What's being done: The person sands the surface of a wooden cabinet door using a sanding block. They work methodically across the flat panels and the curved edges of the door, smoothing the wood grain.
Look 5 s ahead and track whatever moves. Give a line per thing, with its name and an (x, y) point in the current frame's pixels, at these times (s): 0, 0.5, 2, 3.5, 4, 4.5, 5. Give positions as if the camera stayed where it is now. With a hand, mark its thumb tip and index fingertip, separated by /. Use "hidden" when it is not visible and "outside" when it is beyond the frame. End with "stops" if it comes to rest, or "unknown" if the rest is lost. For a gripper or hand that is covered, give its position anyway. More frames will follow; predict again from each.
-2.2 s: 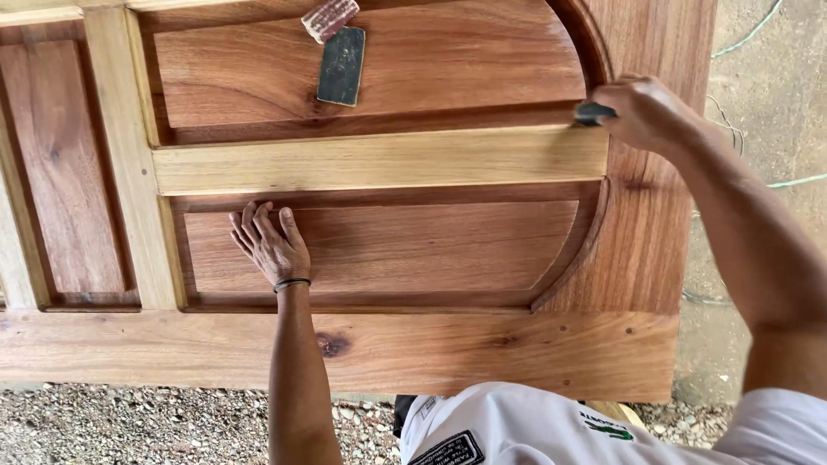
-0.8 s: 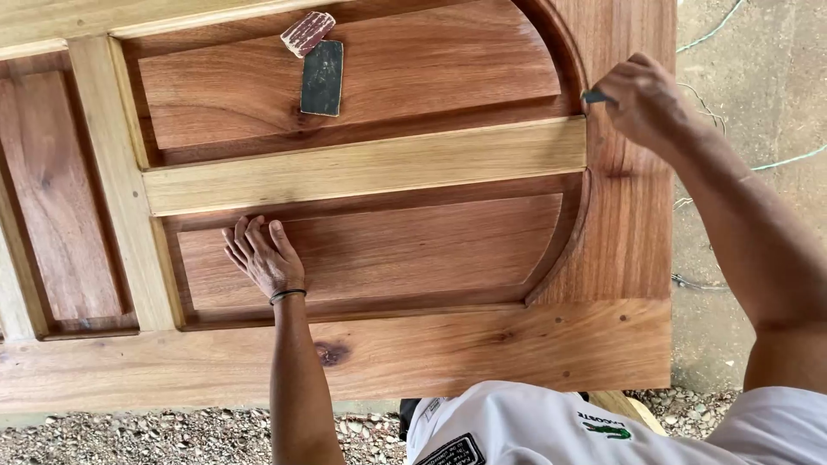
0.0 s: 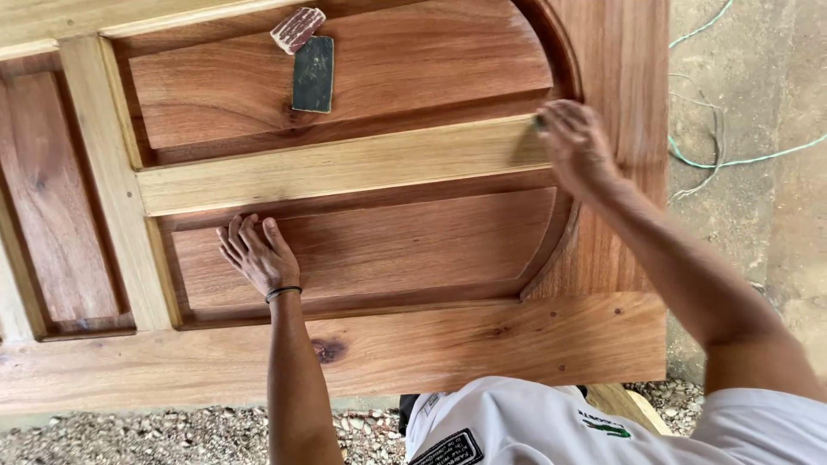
dark sanding block: (543, 123) (532, 129) (568, 129) (317, 174) (543, 127) (455, 134) (592, 234)
left hand: (268, 222)/(256, 220) (269, 223)/(254, 220) (247, 233)/(212, 218) (221, 213)/(174, 206) (375, 160)/(351, 135) (410, 146)/(398, 132) (530, 224)/(530, 186)
right hand: (549, 136)/(542, 117) (546, 145)/(529, 120) (563, 159)/(551, 131) (317, 191)/(299, 175) (548, 135)/(539, 117) (466, 148)/(469, 118) (595, 251)/(592, 221)

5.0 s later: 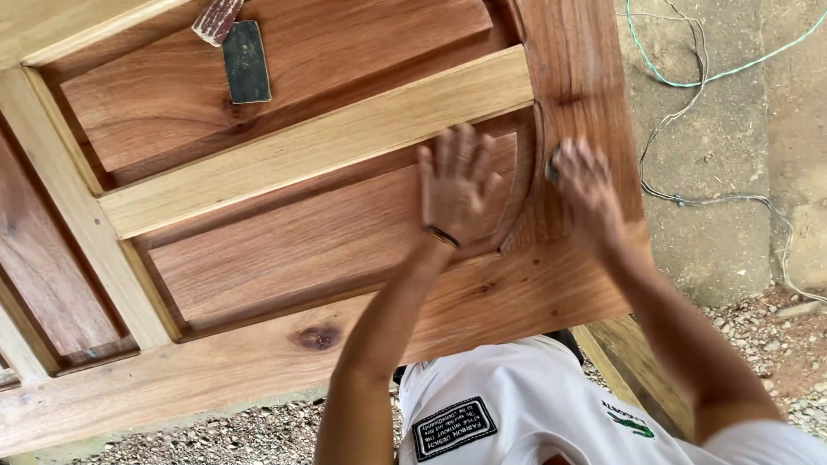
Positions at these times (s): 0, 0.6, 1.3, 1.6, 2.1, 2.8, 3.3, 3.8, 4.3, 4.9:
dark sanding block: (556, 168) (545, 218) (525, 269) (547, 237) (491, 257) (604, 191) (599, 115) (595, 158) (587, 223) (578, 235)
left hand: (491, 171)/(482, 131) (509, 262)/(507, 234) (510, 305)/(499, 270) (448, 304)/(420, 276) (489, 306)/(470, 277) (546, 273)/(526, 240) (552, 263)/(531, 234) (454, 169)/(403, 162) (452, 165)/(404, 160) (458, 169)/(408, 163)
right hand: (562, 185)/(552, 155) (554, 227)/(539, 201) (544, 288)/(521, 268) (556, 246)/(543, 222) (502, 274)/(490, 254) (608, 216)/(600, 193) (615, 143)/(599, 118) (588, 174)/(589, 140) (586, 235)/(580, 207) (581, 245)/(569, 219)

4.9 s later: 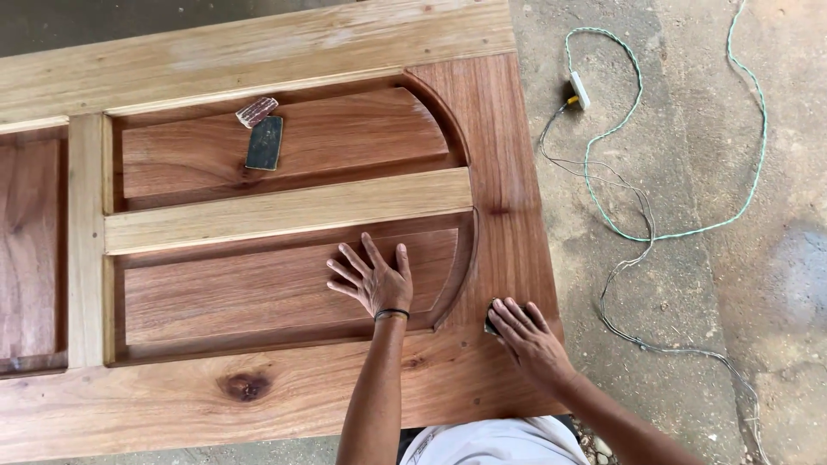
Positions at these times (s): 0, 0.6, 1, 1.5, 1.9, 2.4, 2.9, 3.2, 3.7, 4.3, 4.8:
dark sanding block: (495, 323) (485, 272) (466, 214) (503, 314) (508, 284) (513, 249) hidden hidden hidden (517, 233) (529, 298)
left hand: (400, 248)/(363, 237) (397, 249)/(359, 237) (443, 245)/(416, 220) (514, 315)/(514, 289) (512, 200)/(500, 176) (524, 258)/(523, 228) (551, 295)/(556, 266) (542, 185)/(540, 156) (506, 180)/(500, 152) (538, 266)/(541, 236) (545, 327)/(555, 300)
right hand: (497, 334)/(488, 307) (487, 282)/(481, 259) (469, 203)/(472, 212) (545, 343)/(557, 312) (536, 367)/(558, 330) (532, 364)/(556, 329) (534, 362)/(557, 327) (537, 363)/(556, 330) (545, 353)/(567, 322) (558, 354)/(565, 329) (555, 351)/(563, 326)

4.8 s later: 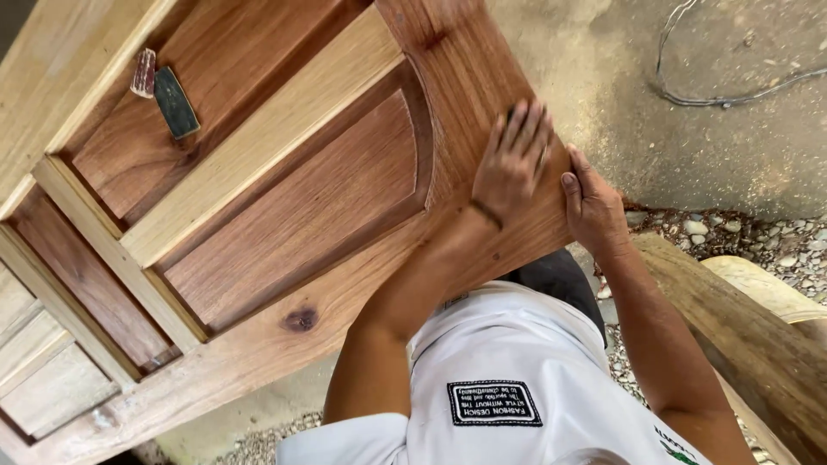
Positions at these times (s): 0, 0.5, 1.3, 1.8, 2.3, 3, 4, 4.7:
dark sanding block: (519, 127) hidden hidden hidden hidden hidden (576, 202) (476, 253)
left hand: (550, 150)/(551, 113) (483, 230)/(485, 197) (496, 226)/(496, 196) (409, 264)/(398, 242) (443, 274)/(437, 249) (448, 321)/(456, 299) (583, 243)/(601, 221) (483, 291)/(495, 271)
right hand: (567, 173)/(569, 141) (598, 188)/(598, 166) (609, 339)/(599, 357) (594, 299)/(588, 303) (585, 318)/(580, 322) (532, 325)/(529, 331) (515, 315)/(516, 319) (506, 314)/(506, 317)

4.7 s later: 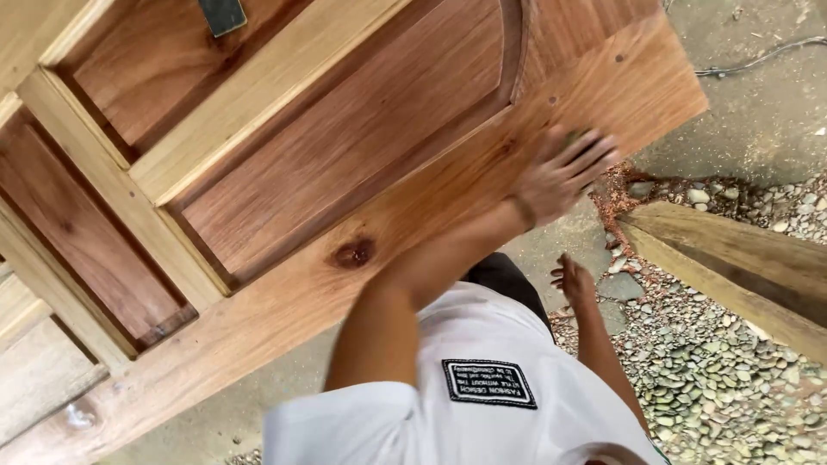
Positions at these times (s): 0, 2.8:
dark sanding block: (579, 143) (479, 181)
left hand: (585, 188)/(604, 159) (504, 206)/(502, 179)

